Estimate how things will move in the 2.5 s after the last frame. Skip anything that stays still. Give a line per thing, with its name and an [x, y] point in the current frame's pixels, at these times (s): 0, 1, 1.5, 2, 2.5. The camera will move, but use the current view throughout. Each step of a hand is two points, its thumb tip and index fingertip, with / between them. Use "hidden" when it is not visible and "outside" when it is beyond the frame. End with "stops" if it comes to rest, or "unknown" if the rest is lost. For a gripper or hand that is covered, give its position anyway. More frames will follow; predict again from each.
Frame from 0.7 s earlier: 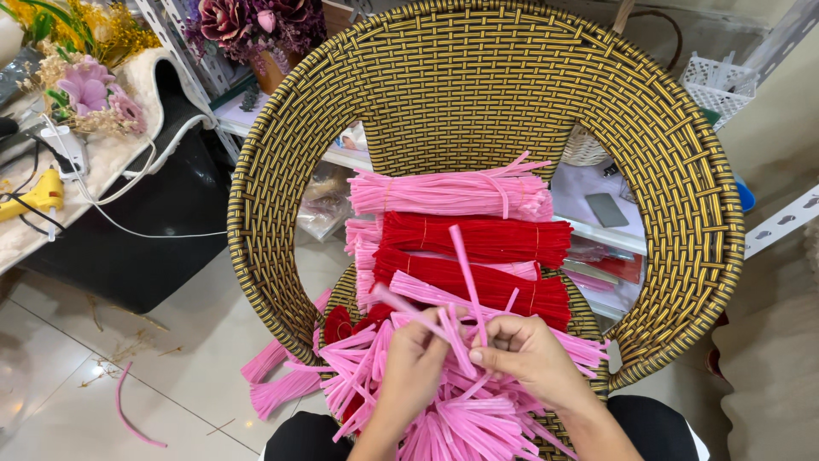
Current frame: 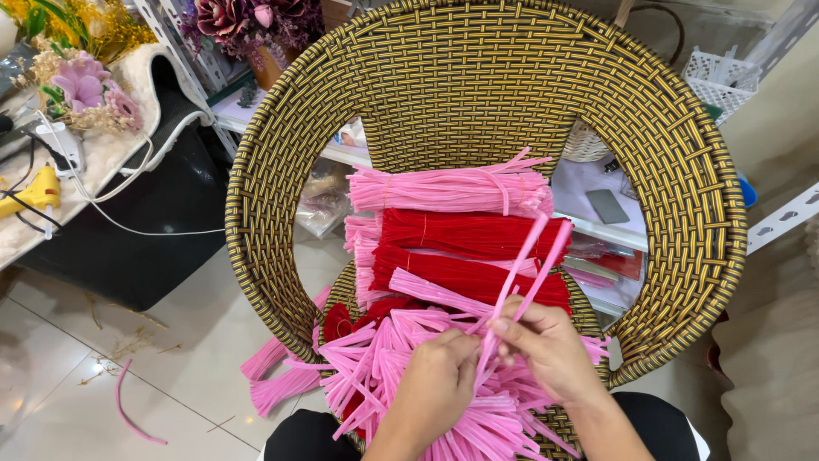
bunch of pink pipe cleaners: [503, 318] [526, 325] [532, 329] [506, 340] [479, 358]
single pink pipe cleaner: hidden hidden hidden [450, 332] [431, 334]
left hand: [473, 353]/[484, 363] [486, 358]/[485, 330] [440, 333]/[446, 339] [449, 341]/[454, 341] [455, 324]/[462, 311]
right hand: [491, 327]/[486, 330] [522, 326]/[511, 316] [519, 334]/[514, 332] [495, 349]/[492, 349] [460, 374]/[469, 383]

